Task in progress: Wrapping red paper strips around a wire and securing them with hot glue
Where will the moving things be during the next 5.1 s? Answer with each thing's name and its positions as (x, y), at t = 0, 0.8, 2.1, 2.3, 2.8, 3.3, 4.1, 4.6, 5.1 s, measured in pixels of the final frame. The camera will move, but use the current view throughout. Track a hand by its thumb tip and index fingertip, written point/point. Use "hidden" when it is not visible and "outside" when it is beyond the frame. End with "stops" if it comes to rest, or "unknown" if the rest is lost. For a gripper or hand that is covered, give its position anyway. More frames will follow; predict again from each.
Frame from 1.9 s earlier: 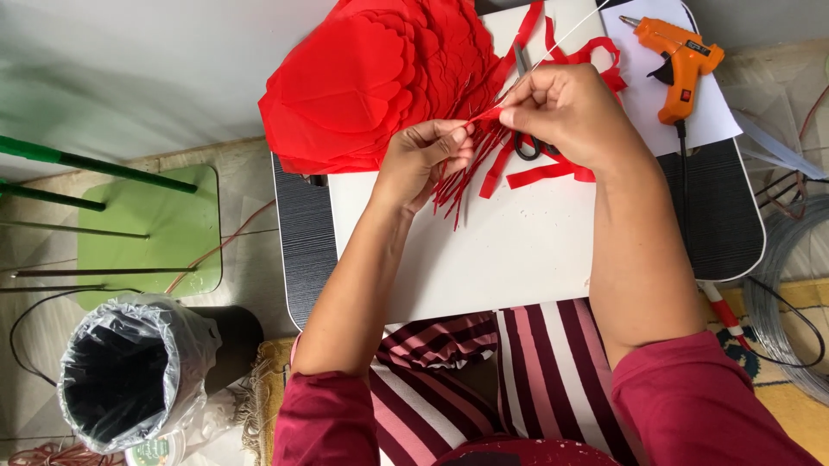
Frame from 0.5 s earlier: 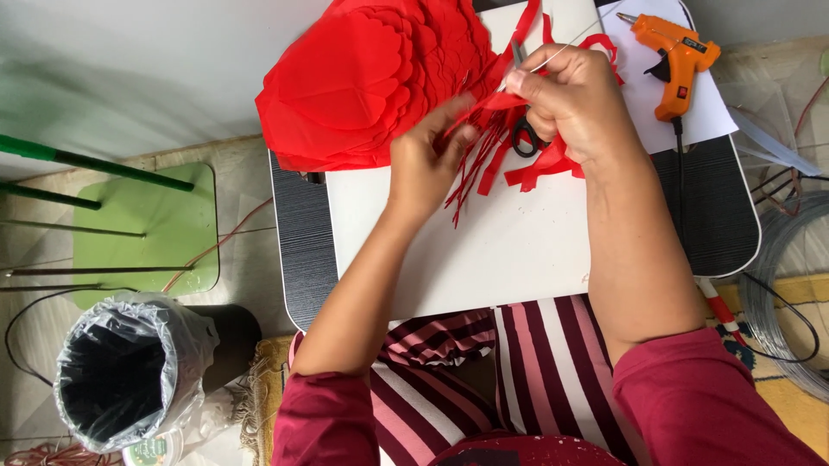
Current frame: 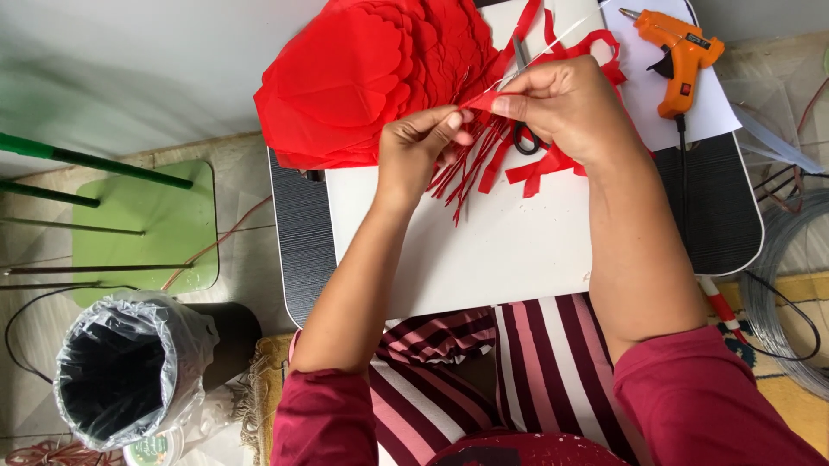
thin white wire partly wrapped in red: (482, 96) (491, 100) (480, 113) (494, 104) (477, 124) (465, 117) (442, 110) (466, 119) (468, 113)
red paper strip: (484, 102) (491, 106) (489, 112) (509, 97) (487, 122) (497, 112) (475, 107) (496, 132) (490, 107)
left hand: (457, 116)/(468, 113) (477, 129)/(482, 132) (493, 155)/(489, 103) (459, 145)/(479, 160) (470, 150)/(469, 134) (466, 125)/(462, 118) (438, 113)/(437, 118) (464, 128)/(464, 128) (462, 136)/(462, 113)
right hand: (492, 105)/(493, 105) (492, 83)/(505, 98) (490, 96)/(490, 101) (525, 69)/(525, 69) (476, 113)/(476, 116) (464, 109)/(469, 120) outside/(637, 33) (469, 112)/(471, 116) (478, 106)/(480, 106)

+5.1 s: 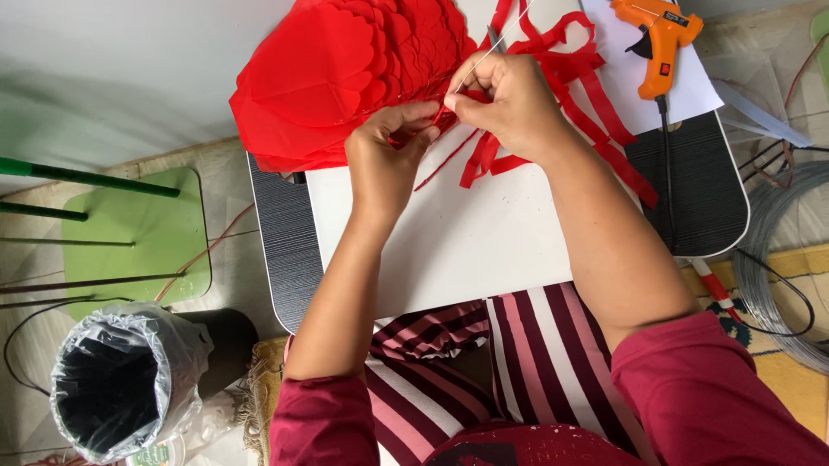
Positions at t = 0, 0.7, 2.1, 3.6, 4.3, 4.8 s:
thin white wire partly wrapped in red: (440, 109) (416, 101) (377, 89) (387, 86) stops
red paper strip: (462, 101) (453, 88) (409, 89) (411, 71) stops
orange hot glue gun: (662, 31) (663, 26) (484, 61) (499, 48) (502, 48) (510, 38)
left hand: (436, 132)/(434, 108) (412, 114)/(413, 95) (377, 98)/(373, 80) (385, 100)/(384, 82) stops
right hand: (449, 101)/(452, 101) (655, 56)/(701, 31) (473, 98)/(478, 79) (478, 82)/(493, 60) (484, 84)/(495, 60) (492, 76)/(501, 48)

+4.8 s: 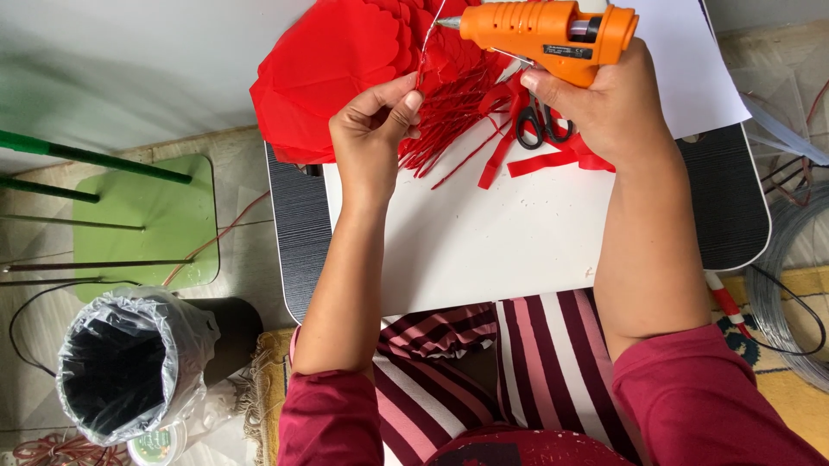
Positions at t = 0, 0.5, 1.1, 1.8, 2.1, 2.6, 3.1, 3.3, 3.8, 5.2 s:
thin white wire partly wrapped in red: (418, 80) (418, 82) (420, 81) (421, 82) (424, 82) (426, 84) (428, 90) (433, 91) (456, 101) (457, 104)
red paper strip: (444, 66) (444, 73) (446, 68) (447, 69) (449, 69) (454, 70) (461, 76) (465, 79) (490, 86) (483, 94)
orange hot glue gun: (554, 38) (539, 56) (553, 45) (554, 47) (562, 42) (595, 14) (723, 7) (694, 17) (662, 12) (706, 41)
left hand: (415, 96)/(415, 79) (415, 96)/(415, 79) (417, 96)/(417, 79) (418, 98)/(418, 80) (420, 98)/(420, 81) (421, 99)/(422, 82) (425, 102)/(425, 85) (430, 106)/(431, 90) (451, 117)/(452, 99) (450, 118)/(452, 95)
right hand: (526, 76)/(537, 49) (517, 91)/(529, 64) (525, 85)/(534, 56) (524, 88)/(535, 64) (529, 83)/(538, 53) (556, 63)/(564, 42) (689, 8)/(697, 14) (666, 31)/(687, 35) (673, 1)/(669, 29) (494, 95)/(493, 102)

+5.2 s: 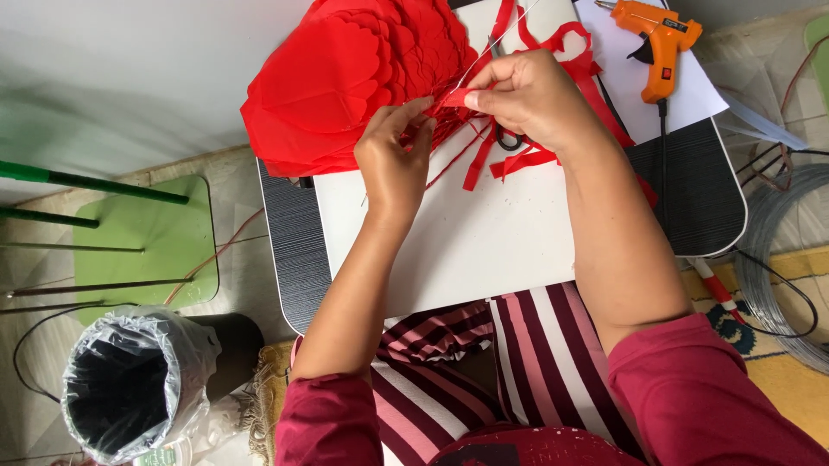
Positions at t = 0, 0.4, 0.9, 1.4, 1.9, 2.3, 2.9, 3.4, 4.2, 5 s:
thin white wire partly wrapped in red: (434, 109) (439, 115) (428, 107) (424, 109) (435, 110) (434, 106) (440, 120) (450, 123) (456, 116) (445, 110)
red paper strip: (457, 98) (454, 105) (465, 96) (443, 99) (451, 97) (452, 97) (466, 108) (471, 100) (469, 110) (477, 101)
left hand: (429, 123)/(428, 100) (438, 126)/(435, 121) (428, 117)/(419, 122) (413, 113)/(426, 127) (435, 124)/(439, 115) (432, 117)/(428, 115) (449, 130)/(432, 138) (446, 136)/(449, 131) (445, 130)/(463, 141) (435, 123)/(433, 113)
right hand: (467, 99)/(467, 105) (456, 104)/(461, 108) (433, 96)/(449, 103) (447, 100)/(447, 100) (460, 90)/(460, 104) (460, 90)/(460, 102) (438, 111)/(446, 109) (456, 110)/(459, 105) (462, 87)/(471, 107) (453, 112)/(463, 113)

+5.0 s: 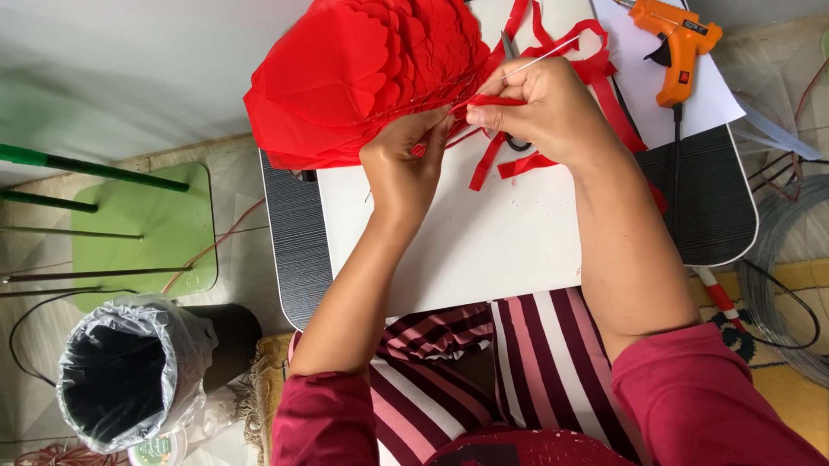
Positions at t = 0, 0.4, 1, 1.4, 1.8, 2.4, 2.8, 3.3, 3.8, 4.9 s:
thin white wire partly wrapped in red: (457, 109) (460, 120) (457, 110) (448, 108) (457, 110) (469, 108) (465, 114) (451, 109) (448, 111) (431, 113)
red paper strip: (491, 101) (488, 108) (475, 105) (484, 97) (485, 99) (509, 85) (502, 96) (487, 100) (487, 97) (460, 105)
left hand: (446, 122)/(444, 112) (462, 135)/(471, 131) (446, 120)/(457, 121) (438, 114)/(449, 111) (446, 119)/(462, 109) (447, 127)/(449, 124) (462, 141)/(486, 126) (451, 124)/(446, 99) (451, 125)/(452, 106) (431, 113)/(437, 106)
right hand: (466, 112)/(476, 112) (460, 123)/(472, 114) (475, 92)/(480, 107) (457, 109)/(459, 95) (469, 94)/(477, 91) (482, 93)/(488, 87) (475, 98)/(476, 91) (459, 106)/(457, 100) (458, 101)/(457, 100) (778, 15)/(751, 37)

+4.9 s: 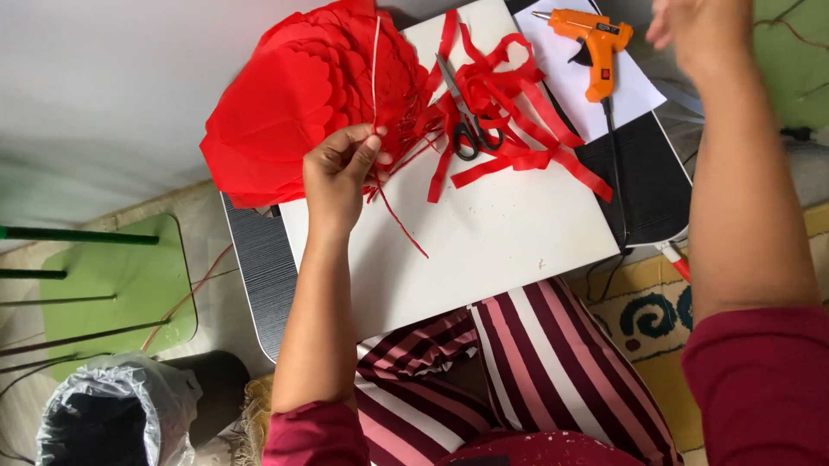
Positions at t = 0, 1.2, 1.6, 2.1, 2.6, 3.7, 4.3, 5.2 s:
red paper strip: (400, 128) (386, 128) (385, 141) (386, 143) (390, 143) (397, 143) (401, 123) (399, 122)
orange hot glue gun: (595, 41) (483, 109) (460, 133) (459, 135) (464, 132) (472, 126) (501, 99) (526, 62)
right hand: (674, 15)/(656, 36) (475, 162)/(461, 140) (447, 164)/(444, 161) (449, 161)/(447, 144) (453, 159)/(452, 141) (460, 151)/(456, 134) (485, 132)/(479, 131) (516, 89)/(500, 92)

